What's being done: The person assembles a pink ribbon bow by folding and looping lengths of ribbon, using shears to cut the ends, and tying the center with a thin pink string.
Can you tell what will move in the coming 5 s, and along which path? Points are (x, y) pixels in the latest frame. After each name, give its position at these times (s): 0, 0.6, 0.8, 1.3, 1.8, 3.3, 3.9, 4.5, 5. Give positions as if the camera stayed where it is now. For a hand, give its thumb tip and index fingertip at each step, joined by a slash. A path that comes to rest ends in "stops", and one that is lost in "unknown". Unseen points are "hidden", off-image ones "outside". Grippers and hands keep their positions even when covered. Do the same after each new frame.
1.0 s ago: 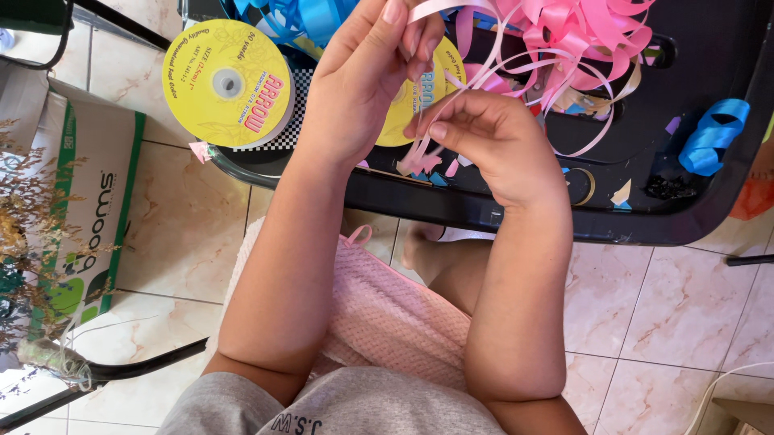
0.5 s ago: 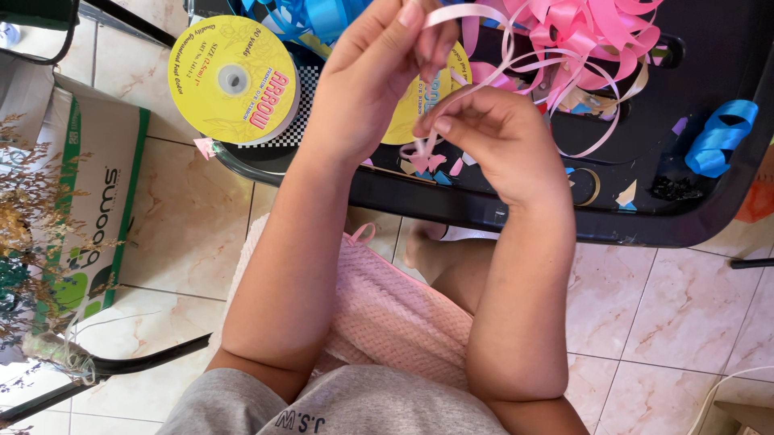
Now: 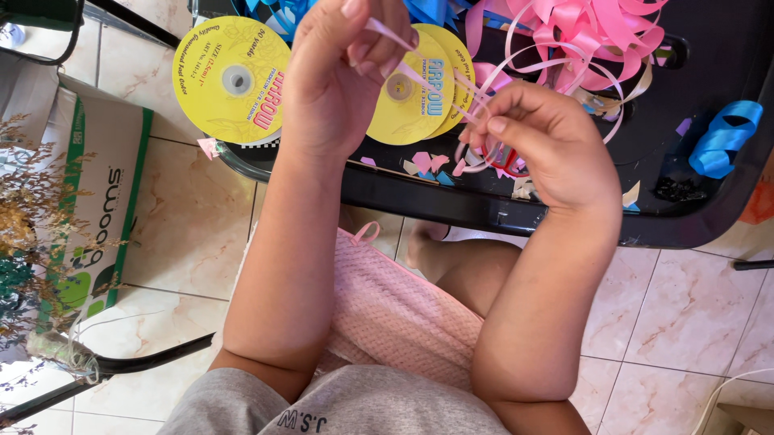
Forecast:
thin light pink ribbon: (450, 97) (453, 89) (461, 88) (493, 79) (474, 61) (478, 77) (500, 63) (528, 57) (532, 55)
left hand: (367, 6)/(354, 62) (351, 8)/(334, 68) (363, 0)/(341, 67) (429, 22)/(431, 53) (409, 12)/(419, 50) (384, 19)/(377, 35) (412, 24)/(405, 25) (425, 26)/(417, 15) (425, 24)/(415, 14)
right hand: (485, 121)/(488, 131) (541, 114)/(545, 119) (554, 113)/(549, 108) (527, 112)/(528, 106) (480, 101)/(468, 95) (547, 112)/(547, 105) (567, 95)/(594, 93) (617, 86)/(640, 85) (621, 78)/(657, 62)

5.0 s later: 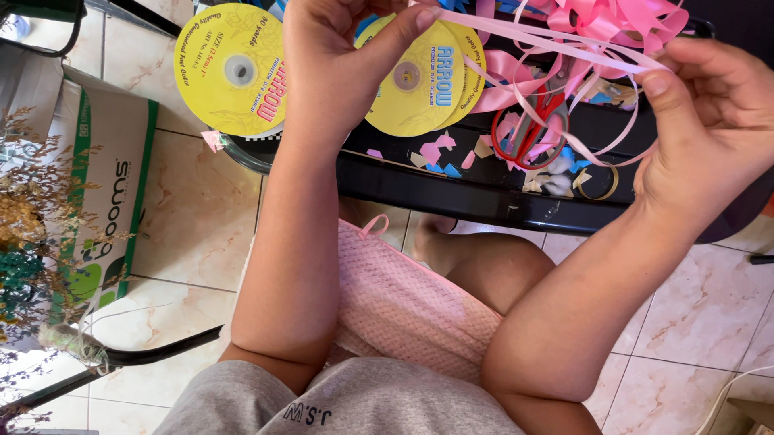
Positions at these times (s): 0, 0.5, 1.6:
thin light pink ribbon: (547, 42) (536, 42) (514, 63)
right hand: (640, 66)/(681, 48) (636, 65)/(641, 67) (601, 96)/(590, 93)

